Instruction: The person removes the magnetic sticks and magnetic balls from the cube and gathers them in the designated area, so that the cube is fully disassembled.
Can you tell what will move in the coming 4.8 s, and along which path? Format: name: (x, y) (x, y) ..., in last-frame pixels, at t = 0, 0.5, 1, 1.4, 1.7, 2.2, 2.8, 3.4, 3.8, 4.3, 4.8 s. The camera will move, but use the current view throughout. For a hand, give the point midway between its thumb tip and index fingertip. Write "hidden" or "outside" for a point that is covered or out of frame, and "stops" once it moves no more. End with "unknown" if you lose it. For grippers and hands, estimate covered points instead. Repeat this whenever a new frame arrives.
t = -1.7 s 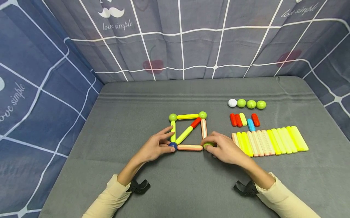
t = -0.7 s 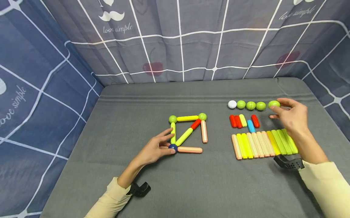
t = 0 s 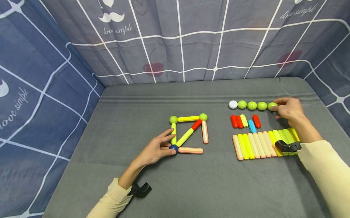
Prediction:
long peach magnetic stick: (205, 132) (205, 132) (205, 132) (205, 132) (205, 132) (206, 132) (207, 133) (207, 134) (222, 138) (269, 137) (310, 135)
right hand: (275, 104) (275, 104) (242, 111) (209, 125) (201, 128) (203, 127) (203, 127) (204, 129) (218, 131) (267, 129) (313, 125)

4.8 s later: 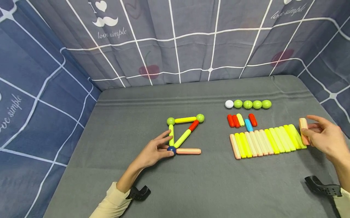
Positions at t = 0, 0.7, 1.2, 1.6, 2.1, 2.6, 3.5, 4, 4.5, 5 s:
long peach magnetic stick: (189, 151) (189, 151) (189, 151) (189, 151) (189, 151) (188, 151) (188, 148) (188, 147) (188, 145) (199, 141)
right hand: (307, 122) (308, 126) (308, 127) (291, 126) (226, 139) (197, 153) (194, 147) (193, 144) (193, 140) (204, 134)

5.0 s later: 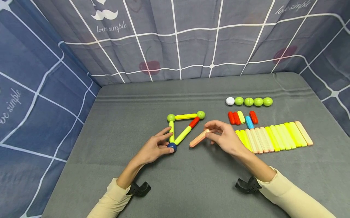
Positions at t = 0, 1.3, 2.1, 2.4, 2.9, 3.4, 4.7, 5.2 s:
long peach magnetic stick: (200, 138) (249, 141) (279, 140) (303, 133) (316, 131) (309, 132) stops
dark blue magnetic ball: (172, 147) (172, 147) (172, 148) (172, 147) (173, 148) (173, 148) (185, 157) (185, 156)
long lime-yellow magnetic stick: (183, 135) (183, 135) (183, 135) (183, 135) (183, 135) (183, 135) (193, 140) (193, 140)
long lime-yellow magnetic stick: (172, 132) (172, 132) (172, 132) (172, 132) (172, 132) (172, 132) (180, 140) (181, 140)
left hand: (172, 143) (172, 143) (172, 143) (173, 143) (173, 143) (173, 143) (179, 143) (177, 126)
right hand: (205, 132) (252, 128) (277, 129) (305, 121) (314, 122) (313, 123) (255, 133) (211, 151)

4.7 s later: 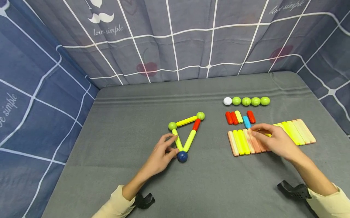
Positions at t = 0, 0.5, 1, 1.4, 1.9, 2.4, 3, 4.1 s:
dark blue magnetic ball: (182, 157) (183, 157) (181, 157) (188, 161) (200, 155) (202, 154) (203, 154) (222, 105)
long lime-yellow magnetic stick: (178, 140) (178, 140) (176, 141) (179, 146) (183, 151) stops
magnetic assembly of green balls with yellow and red sticks: (186, 121) (187, 121) (184, 121) (182, 125) (170, 133) stops
left hand: (177, 143) (174, 126) (173, 127) (171, 132) (169, 147) stops
right hand: (252, 132) (208, 150) (179, 159) (185, 167) (197, 160) (197, 158) (197, 156) (221, 104)

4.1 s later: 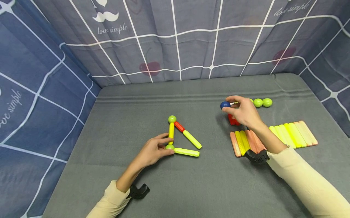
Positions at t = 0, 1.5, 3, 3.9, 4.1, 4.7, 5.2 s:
long lime-yellow magnetic stick: (192, 139) (192, 139) (192, 138) (195, 140) (199, 138) (218, 141) (228, 144)
right hand: (224, 105) (213, 107) (187, 136) (189, 136) (194, 134) (214, 136) (224, 140)

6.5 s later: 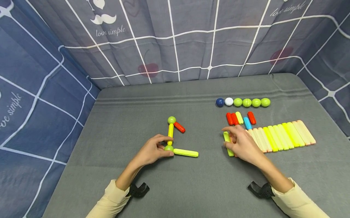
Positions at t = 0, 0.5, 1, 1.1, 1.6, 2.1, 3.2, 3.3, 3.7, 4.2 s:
long lime-yellow magnetic stick: (186, 153) (186, 153) (186, 152) (186, 152) (190, 148) (196, 148) (215, 144) (218, 144) (223, 143) (223, 143)
right hand: (223, 138) (195, 153) (187, 153) (187, 153) (191, 150) (193, 148) (212, 141) (215, 140) (221, 138) (220, 138)

